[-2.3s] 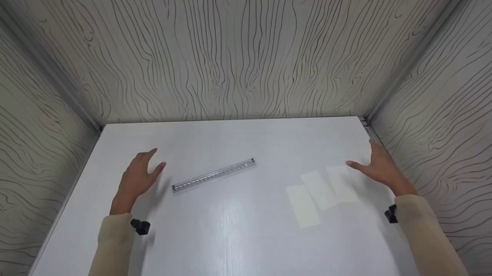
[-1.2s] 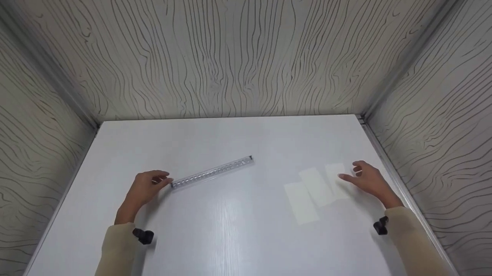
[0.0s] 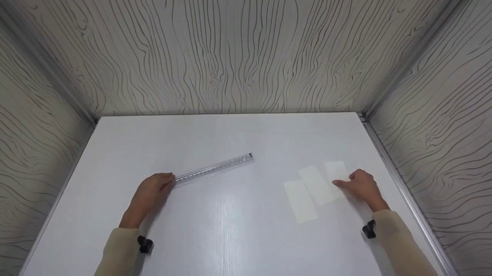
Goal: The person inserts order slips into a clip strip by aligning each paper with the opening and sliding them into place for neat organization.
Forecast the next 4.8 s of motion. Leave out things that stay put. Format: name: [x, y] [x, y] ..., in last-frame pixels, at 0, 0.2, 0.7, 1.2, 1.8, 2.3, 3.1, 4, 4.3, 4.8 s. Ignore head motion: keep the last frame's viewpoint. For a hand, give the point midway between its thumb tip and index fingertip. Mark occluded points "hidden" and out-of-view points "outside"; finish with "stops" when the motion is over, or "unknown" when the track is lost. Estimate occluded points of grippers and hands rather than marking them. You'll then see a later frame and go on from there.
cream paper order slip: [337, 179] [339, 179] [341, 179] [342, 178] [341, 173] [325, 171] [299, 173] [269, 180] [257, 184] [235, 191]
right hand: [349, 187] [349, 188] [355, 186] [357, 186] [354, 182] [338, 180] [312, 181] [282, 186] [270, 190] [249, 196]

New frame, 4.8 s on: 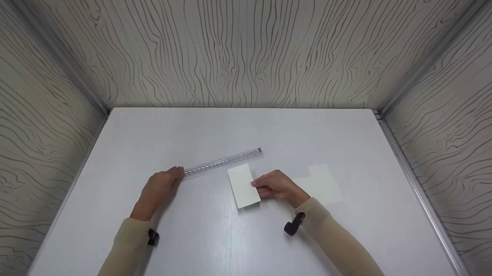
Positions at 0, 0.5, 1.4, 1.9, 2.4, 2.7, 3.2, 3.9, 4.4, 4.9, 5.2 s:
cream paper order slip: [244, 186] [225, 186] [198, 195] [193, 192] [191, 189] [191, 188] [197, 186] [206, 183] [215, 180] [226, 178] [230, 176]
right hand: [257, 191] [239, 192] [212, 200] [206, 198] [205, 194] [205, 193] [211, 191] [220, 188] [229, 186] [240, 183] [243, 181]

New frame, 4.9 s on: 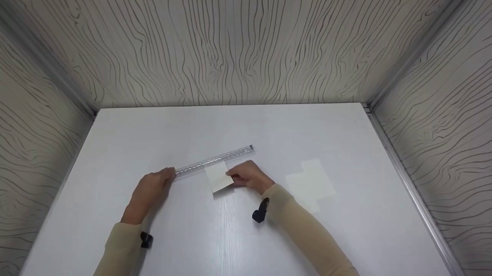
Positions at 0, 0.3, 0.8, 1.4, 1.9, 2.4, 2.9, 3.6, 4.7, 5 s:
cream paper order slip: [218, 176] [223, 174] [235, 170] [242, 167] [243, 167] stops
right hand: [233, 181] [236, 179] [248, 174] [255, 172] [257, 172] [257, 171] [258, 171] [269, 171] [315, 173] [324, 180]

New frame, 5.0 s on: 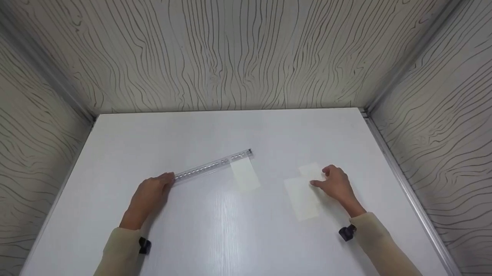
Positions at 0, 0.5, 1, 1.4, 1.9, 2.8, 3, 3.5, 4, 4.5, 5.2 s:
cream paper order slip: [314, 180] [314, 180] [314, 180] [314, 180] [314, 180] [315, 182] [315, 181] [310, 170] [307, 163] [285, 171] [263, 179]
right hand: [323, 184] [324, 190] [325, 191] [323, 189] [322, 188] [330, 187] [329, 186] [325, 176] [322, 169] [299, 177] [276, 183]

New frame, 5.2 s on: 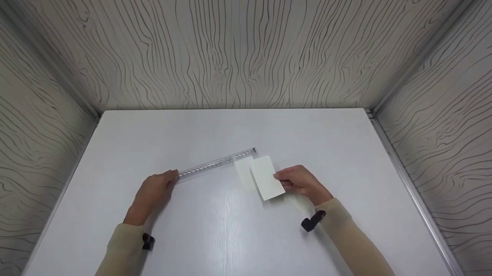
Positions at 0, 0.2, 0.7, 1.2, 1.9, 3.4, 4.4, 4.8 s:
cream paper order slip: [267, 178] [261, 179] [249, 182] [233, 189] [207, 202] [187, 193] [189, 190] [190, 189]
right hand: [280, 183] [275, 184] [261, 186] [246, 193] [220, 206] [202, 200] [205, 195] [207, 195]

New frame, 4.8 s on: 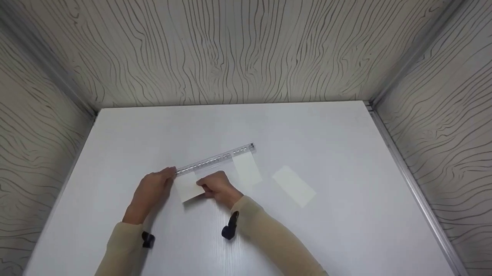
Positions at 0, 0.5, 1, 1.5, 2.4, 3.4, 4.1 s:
cream paper order slip: [189, 186] [191, 185] [195, 184] [203, 181] [218, 175] [224, 172] [225, 175]
right hand: [205, 191] [209, 190] [212, 189] [217, 186] [231, 179] [238, 176] [238, 177]

